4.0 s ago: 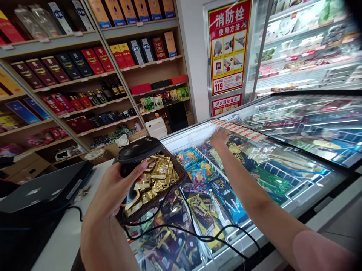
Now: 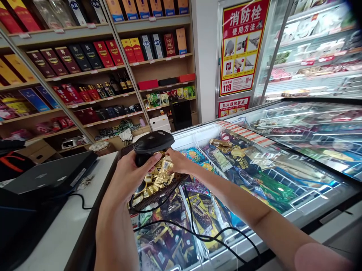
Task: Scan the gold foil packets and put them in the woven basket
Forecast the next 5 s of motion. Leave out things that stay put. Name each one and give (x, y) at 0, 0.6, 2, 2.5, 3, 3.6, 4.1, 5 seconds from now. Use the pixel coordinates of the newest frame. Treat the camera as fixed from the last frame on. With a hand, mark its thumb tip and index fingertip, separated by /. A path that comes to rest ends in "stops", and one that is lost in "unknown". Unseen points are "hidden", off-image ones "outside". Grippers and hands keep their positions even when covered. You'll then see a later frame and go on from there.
black corded barcode scanner: (152, 145) (156, 147) (156, 147) (154, 147) (154, 147) (158, 146) stops
gold foil packet: (165, 169) (189, 137) (214, 144) hidden hidden hidden hidden hidden
gold foil packet: hidden hidden hidden (167, 169) (165, 163) (189, 135) (193, 135) (217, 146)
right hand: (168, 176)/(166, 158) (186, 131)/(186, 130) (209, 138)/(210, 138) (167, 182)/(168, 163) (168, 174)/(160, 152) (188, 131)/(188, 136) (193, 130)/(193, 135) (212, 138)/(213, 137)

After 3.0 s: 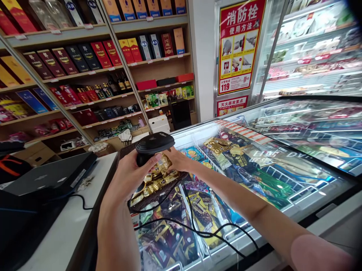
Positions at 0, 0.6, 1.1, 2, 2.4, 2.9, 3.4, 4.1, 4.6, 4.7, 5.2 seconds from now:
black corded barcode scanner: (153, 146) (157, 146) (158, 147) (158, 145) (149, 144) (146, 144) (149, 144) (155, 144) (157, 143) (156, 143) (151, 144)
gold foil packet: (165, 162) (188, 134) (192, 134) (216, 144) (215, 148) (215, 148) hidden hidden hidden hidden hidden
gold foil packet: hidden hidden hidden hidden hidden (166, 162) (182, 138) (195, 131) (195, 131) (200, 133) (204, 141)
right hand: (167, 173)/(160, 152) (187, 131)/(187, 135) (192, 129)/(191, 134) (211, 137)/(212, 136) (182, 151)/(183, 141) (167, 174)/(166, 158) (183, 137)/(185, 132) (196, 138)/(191, 133) (198, 138)/(192, 133) (202, 138)/(196, 135) unknown

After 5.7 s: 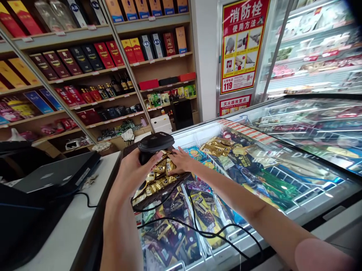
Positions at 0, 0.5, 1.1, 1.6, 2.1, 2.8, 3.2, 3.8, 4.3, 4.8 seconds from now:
black corded barcode scanner: (154, 145) (154, 143) (150, 140) (178, 141) (183, 144) (159, 142) (142, 150) (142, 150) (163, 153) (169, 154)
gold foil packet: (169, 165) (163, 166) (187, 138) (199, 130) (204, 130) (208, 145) (212, 149) (212, 149) hidden hidden
gold foil packet: hidden hidden hidden hidden hidden hidden hidden (163, 154) (191, 149) (197, 143)
left hand: (163, 154)/(155, 161) (162, 155)/(153, 162) (161, 143)/(156, 149) (189, 150)/(181, 156) (191, 150)/(186, 163) (170, 150)/(163, 163) (152, 156)/(145, 168) (152, 155)/(146, 167) (172, 160)/(164, 170) (177, 163)/(169, 174)
right hand: (166, 176)/(167, 158) (165, 174)/(165, 165) (185, 136)/(185, 137) (199, 128)/(197, 130) (201, 128)/(199, 130) (211, 147)/(210, 146) (180, 146)/(181, 145) (167, 148)/(164, 149) (192, 145)/(192, 144) (199, 137)/(198, 134)

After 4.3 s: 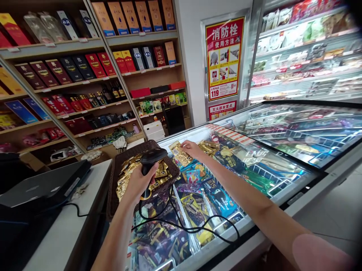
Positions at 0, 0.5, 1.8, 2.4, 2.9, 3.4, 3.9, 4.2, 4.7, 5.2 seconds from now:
black corded barcode scanner: (152, 158) (158, 158) (126, 157) (142, 157) (155, 157) (156, 157) (153, 157) (139, 156) (135, 156) (139, 154)
gold foil packet: (180, 154) (185, 147) hidden hidden hidden hidden hidden hidden hidden hidden
gold foil packet: hidden hidden (148, 166) (180, 148) (185, 144) (185, 144) (197, 152) (197, 154) (197, 154) hidden
gold foil packet: hidden hidden hidden hidden hidden hidden hidden hidden (155, 165) (153, 154)
left hand: (160, 164)/(154, 173) (165, 166)/(158, 177) (137, 161)/(132, 174) (152, 163)/(146, 173) (162, 164)/(157, 174) (165, 164)/(159, 175) (161, 164)/(155, 173) (149, 161)/(144, 172) (145, 161)/(139, 171) (149, 160)/(142, 167)
right hand: (181, 149)/(181, 149) (186, 142)/(185, 139) (161, 168)/(149, 161) (181, 147)/(181, 148) (186, 144)/(187, 146) (187, 143)/(187, 146) (198, 151)/(199, 148) (173, 160)/(174, 156) (159, 175)/(150, 158) (154, 152)/(155, 149)

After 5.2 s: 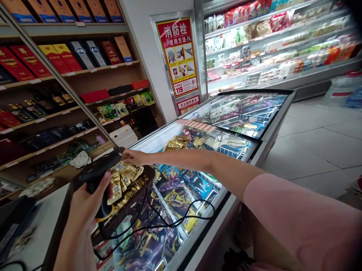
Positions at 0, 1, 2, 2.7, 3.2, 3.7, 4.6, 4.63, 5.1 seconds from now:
black corded barcode scanner: (101, 171) (126, 170) (100, 176) (94, 178) (114, 175) (121, 173) (124, 172) (123, 171) (86, 181)
gold foil packet: (122, 165) (153, 150) hidden hidden hidden hidden hidden hidden hidden
gold foil packet: hidden hidden hidden (123, 180) (145, 161) (156, 152) (165, 152) (166, 153) hidden
left hand: (114, 174)/(109, 184) (137, 174)/(131, 187) (113, 176)/(109, 189) (106, 179)/(103, 189) (123, 177)/(120, 189) (130, 176)/(126, 186) (134, 176)/(129, 187) (133, 177)/(129, 187) (100, 181)/(97, 194)
right hand: (123, 162)/(123, 159) (150, 145)/(151, 144) (153, 151)/(153, 151) (128, 181)/(128, 173) (148, 157)/(151, 153) (154, 145)/(154, 144) (161, 146)/(160, 147) (162, 147)/(162, 148) (151, 156)/(152, 155)

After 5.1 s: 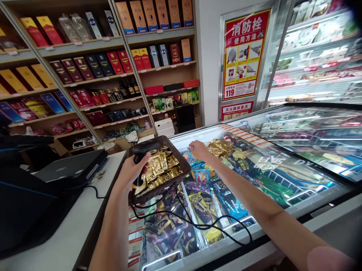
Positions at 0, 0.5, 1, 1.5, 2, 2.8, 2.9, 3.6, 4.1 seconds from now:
black corded barcode scanner: (145, 149) (139, 149) (155, 149) (165, 151) (166, 152) (166, 151) (164, 150) (138, 148) (137, 149)
gold foil packet: hidden (155, 162) (187, 148) (193, 144) (193, 145) (195, 152) (195, 154) (199, 157) (199, 157)
gold foil packet: hidden hidden hidden hidden hidden hidden hidden (159, 162) (151, 162)
left hand: (154, 153)/(148, 162) (148, 153)/(143, 163) (163, 154)/(158, 161) (173, 158)/(166, 166) (173, 158)/(167, 166) (174, 158)/(166, 166) (172, 158)/(164, 165) (146, 154)/(141, 162) (146, 154)/(141, 164)
right hand: (189, 148)/(189, 147) (154, 168)/(160, 166) (189, 148)/(188, 147) (193, 145)/(192, 144) (195, 144)/(193, 144) (198, 154)/(196, 152) (199, 157)/(197, 155) (170, 157)/(174, 157) (158, 170)/(159, 161)

